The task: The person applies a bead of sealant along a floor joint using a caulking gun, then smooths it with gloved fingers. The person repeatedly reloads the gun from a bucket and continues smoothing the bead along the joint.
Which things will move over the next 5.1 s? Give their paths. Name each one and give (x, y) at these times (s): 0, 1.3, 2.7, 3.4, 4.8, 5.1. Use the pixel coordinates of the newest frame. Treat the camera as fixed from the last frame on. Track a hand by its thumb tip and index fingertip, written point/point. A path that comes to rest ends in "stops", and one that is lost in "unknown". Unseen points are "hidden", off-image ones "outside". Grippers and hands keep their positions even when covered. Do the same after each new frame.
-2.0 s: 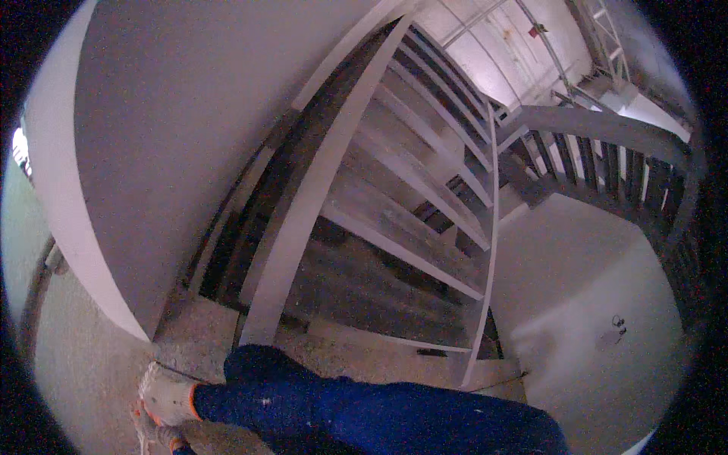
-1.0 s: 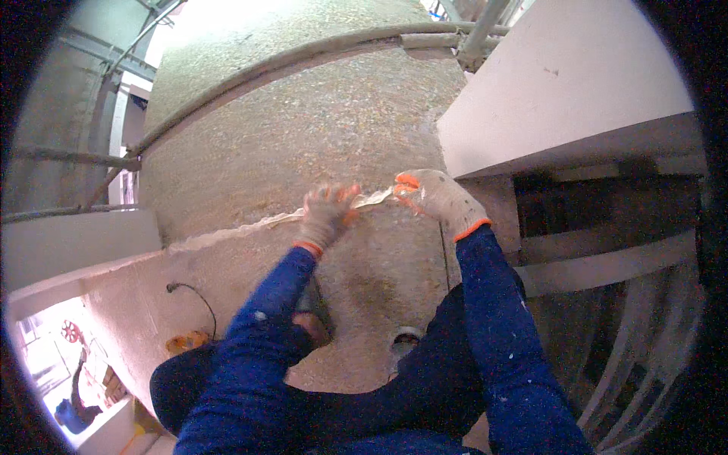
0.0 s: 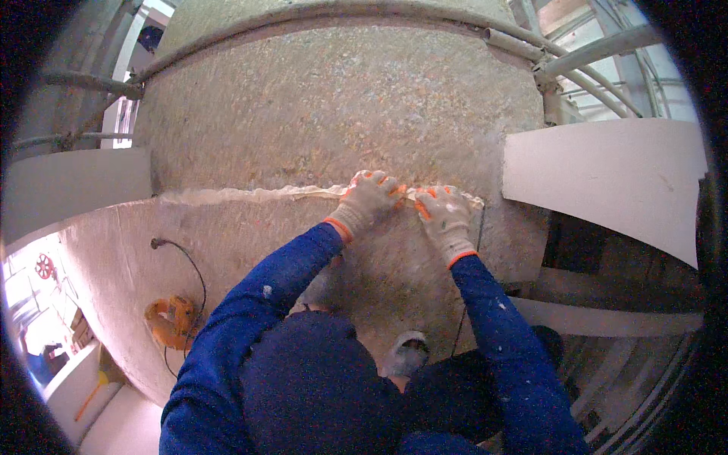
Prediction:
white sealant-soaked fabric strip: (318, 192) (354, 191) (345, 188) (356, 186) (326, 189) (326, 189)
left hand: (395, 198)/(403, 191) (345, 201)/(348, 183) (401, 226)/(409, 194) (415, 228)/(430, 199) (451, 205)/(466, 181) (441, 227)/(459, 199)
right hand: (418, 202)/(421, 195) (372, 197)/(374, 188) (412, 214)/(433, 184) (445, 209)/(460, 194) (437, 246)/(451, 232) (434, 261)/(463, 238)

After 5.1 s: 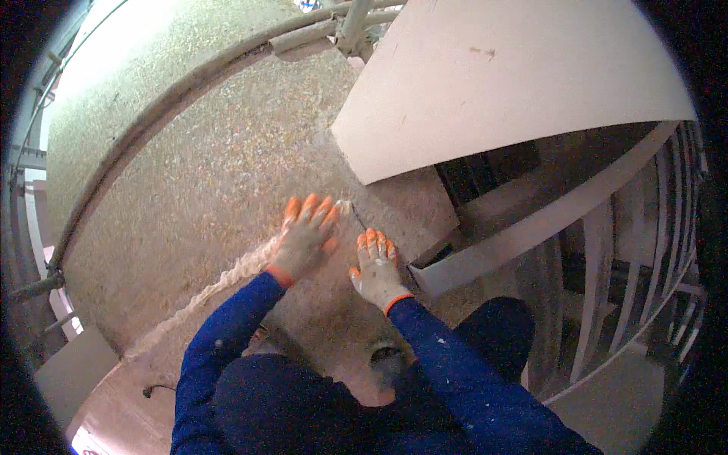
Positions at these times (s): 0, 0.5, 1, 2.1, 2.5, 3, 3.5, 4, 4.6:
left hand: (337, 238)/(336, 205) (344, 225)/(343, 194) (349, 252)/(352, 222) (247, 287)/(228, 265) (237, 298)/(213, 281) (226, 323)/(203, 310) (226, 348)/(205, 341) (219, 343)/(200, 333) (222, 350)/(205, 341)
right hand: (355, 267)/(366, 232) (352, 271)/(363, 235) (352, 270)/(364, 235) (291, 257)/(304, 221) (299, 260)/(314, 225) (296, 250)/(321, 217) (292, 253)/(310, 224) (281, 280)/(269, 252) (246, 303)/(217, 289)

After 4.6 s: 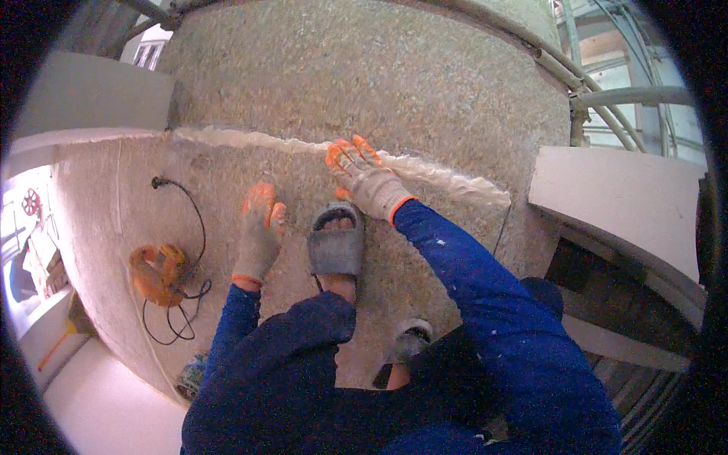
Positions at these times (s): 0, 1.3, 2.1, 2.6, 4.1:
left hand: (277, 211)/(269, 189) (332, 180)/(331, 153) (293, 163)/(272, 145) (398, 180)/(367, 158) (366, 179)/(369, 148)
right hand: (346, 193)/(336, 158) (350, 176)/(341, 146) (411, 207)/(410, 172) (463, 257)/(470, 220) (451, 195)/(457, 179)

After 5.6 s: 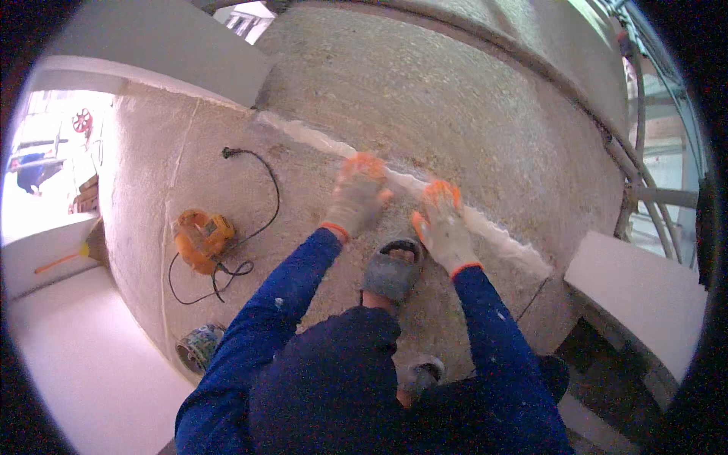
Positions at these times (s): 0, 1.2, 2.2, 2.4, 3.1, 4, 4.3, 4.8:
left hand: (388, 194)/(382, 165) (342, 137)/(322, 124) (415, 192)/(398, 166) (391, 176)/(373, 155) (412, 185)/(387, 159) (453, 233)/(445, 216) (347, 192)/(342, 172) (416, 204)/(420, 177)
right hand: (420, 221)/(433, 191) (491, 313)/(496, 296) (492, 327)/(497, 310) (481, 331)/(488, 311) (484, 318)/(487, 307) (489, 241)/(504, 217) (385, 198)/(397, 167) (441, 241)/(461, 211)

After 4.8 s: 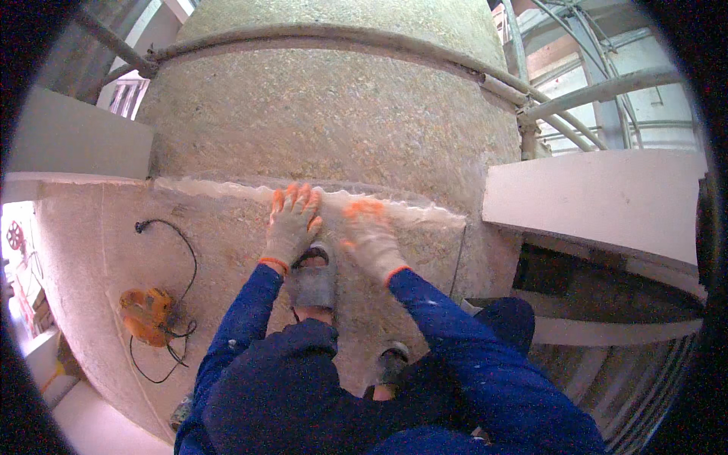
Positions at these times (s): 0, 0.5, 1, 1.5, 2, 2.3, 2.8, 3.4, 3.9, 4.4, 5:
left hand: (312, 216)/(306, 191) (311, 223)/(315, 197) (284, 217)/(278, 191) (282, 216)/(278, 192) (280, 216)/(276, 191) (280, 217)/(276, 191) (279, 217)/(274, 192) (279, 217)/(275, 192) (281, 217)/(276, 193) (282, 217)/(277, 192) (343, 226)/(351, 204)
right hand: (349, 240)/(356, 206) (350, 251)/(351, 219) (411, 229)/(434, 210) (396, 241)/(414, 218) (374, 237)/(394, 211) (389, 239)/(409, 216) (403, 222)/(427, 203) (398, 227)/(417, 206) (414, 219)/(435, 204) (369, 221)/(386, 199) (356, 227)/(369, 198)

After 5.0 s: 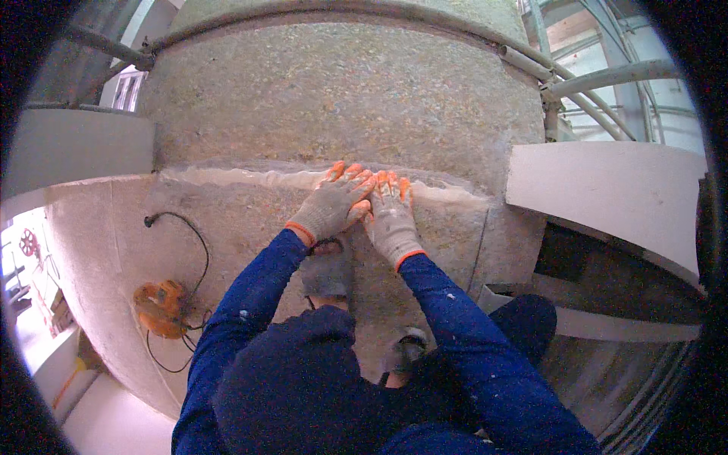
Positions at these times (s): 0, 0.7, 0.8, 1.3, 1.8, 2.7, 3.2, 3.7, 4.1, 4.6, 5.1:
left hand: (359, 209)/(367, 186) (306, 194)/(285, 173) (263, 177)/(233, 169) (296, 178)/(272, 171) (361, 196)/(334, 169) (282, 193)/(260, 170) (287, 224)/(276, 206) (221, 256)/(194, 234) outside (243, 422)/(234, 425) (208, 408)/(215, 412)
right hand: (372, 208)/(386, 178) (402, 220)/(397, 188) (440, 230)/(440, 195) (465, 264)/(464, 236) (464, 287)/(466, 256) (354, 213)/(353, 182) (442, 205)/(466, 187) (353, 160)/(351, 111) (192, 235)/(184, 224) (219, 311)/(218, 296) (214, 357)/(209, 340)

